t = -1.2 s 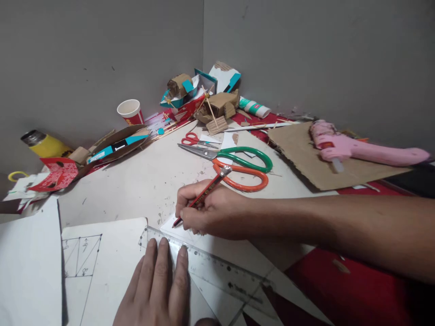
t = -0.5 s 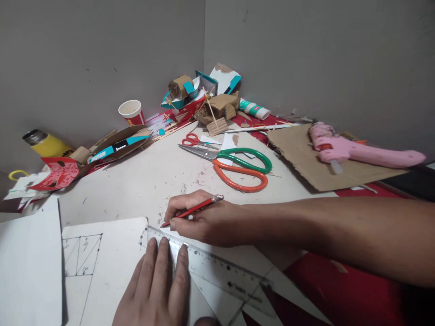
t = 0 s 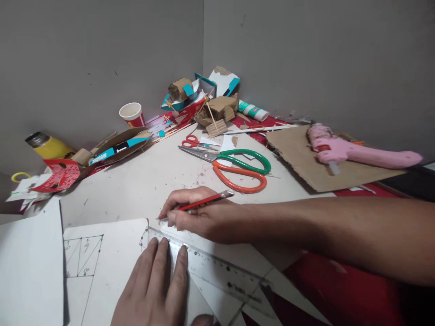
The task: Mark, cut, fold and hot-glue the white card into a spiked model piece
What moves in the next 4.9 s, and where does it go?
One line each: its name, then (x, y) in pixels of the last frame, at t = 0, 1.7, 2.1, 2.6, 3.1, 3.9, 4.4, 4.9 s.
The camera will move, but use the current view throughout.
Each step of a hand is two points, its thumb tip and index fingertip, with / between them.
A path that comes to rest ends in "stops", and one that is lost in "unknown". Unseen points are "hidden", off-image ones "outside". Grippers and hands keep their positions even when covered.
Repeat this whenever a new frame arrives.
white spiked card with drawn lines: (223, 283) (233, 261) hidden hidden (5, 325) (67, 292) outside (137, 264)
red mechanical pencil: (197, 205) (233, 197) hidden hidden hidden hidden hidden hidden
clear plastic ruler: (207, 268) (179, 271) (107, 251) hidden hidden hidden (84, 289) (84, 289)
large scissors with green and orange handles: (228, 164) (228, 164) (228, 164) (228, 164) (228, 164) (222, 169) (258, 275) (320, 226)
left hand: (199, 309)/(184, 249) (156, 306)/(152, 317) (80, 295)/(96, 226) unknown
right hand: (173, 216)/(163, 220) (187, 194)/(200, 199) unknown

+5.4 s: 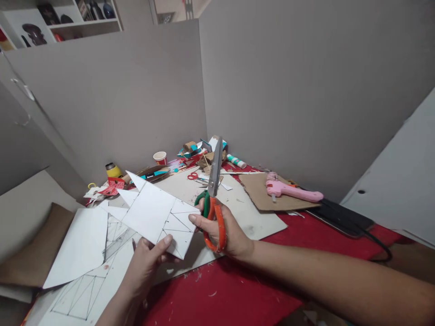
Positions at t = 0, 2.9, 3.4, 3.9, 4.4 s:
white spiked card with drawn lines: (154, 214) (106, 201) (107, 202) (109, 201) (111, 202)
large scissors with green and orange handles: (212, 198) (173, 261) (174, 262) stops
left hand: (174, 236)/(179, 235) (138, 228)/(135, 237) (140, 229)/(139, 232) (140, 231)/(141, 230) (141, 229)/(143, 229)
right hand: (190, 216)/(201, 212) (185, 285)/(193, 283) unknown

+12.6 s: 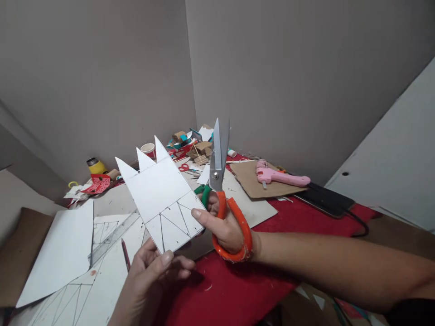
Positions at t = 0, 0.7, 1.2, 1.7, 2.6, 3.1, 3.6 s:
white spiked card with drawn lines: (159, 192) (58, 201) (69, 203) (84, 200) (88, 202) (93, 202) (92, 202)
large scissors with green and orange handles: (219, 192) (191, 223) (182, 264) (183, 261) (184, 259) stops
left hand: (177, 249)/(177, 240) (108, 234)/(114, 244) (114, 236)/(122, 246) (123, 235)/(134, 247) (126, 237)/(137, 249) (130, 237)/(140, 249) (129, 237)/(141, 250)
right hand: (191, 209)/(189, 207) (189, 225)/(188, 246) (185, 290)/(203, 288) (183, 285)/(205, 286) (188, 290)/(202, 288) (182, 285)/(200, 288) (186, 282)/(202, 287)

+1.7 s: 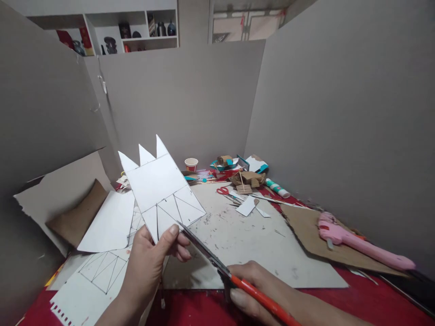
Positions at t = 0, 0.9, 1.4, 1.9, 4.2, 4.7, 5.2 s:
white spiked card with drawn lines: (158, 184) (160, 187) (162, 188) (161, 188) (166, 192) (165, 190) (169, 192)
left hand: (181, 223)/(184, 238) (183, 226)/(187, 240) (185, 228)/(189, 242) (185, 227)/(190, 243) (185, 227)/(183, 240) (181, 225)/(183, 233) (181, 226)/(187, 227)

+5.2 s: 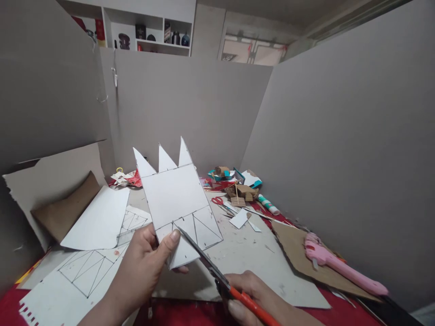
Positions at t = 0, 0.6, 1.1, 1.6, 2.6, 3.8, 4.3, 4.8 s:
white spiked card with drawn lines: (175, 194) (175, 196) (178, 199) (176, 200) (178, 202) (182, 204) (184, 207) (155, 189)
left hand: (186, 230)/(188, 232) (188, 231)/(191, 231) (191, 234)/(194, 237) (170, 219)/(172, 211) (172, 224)/(175, 212) (171, 223)/(179, 212) (171, 224)/(181, 213) (152, 208)/(155, 197)

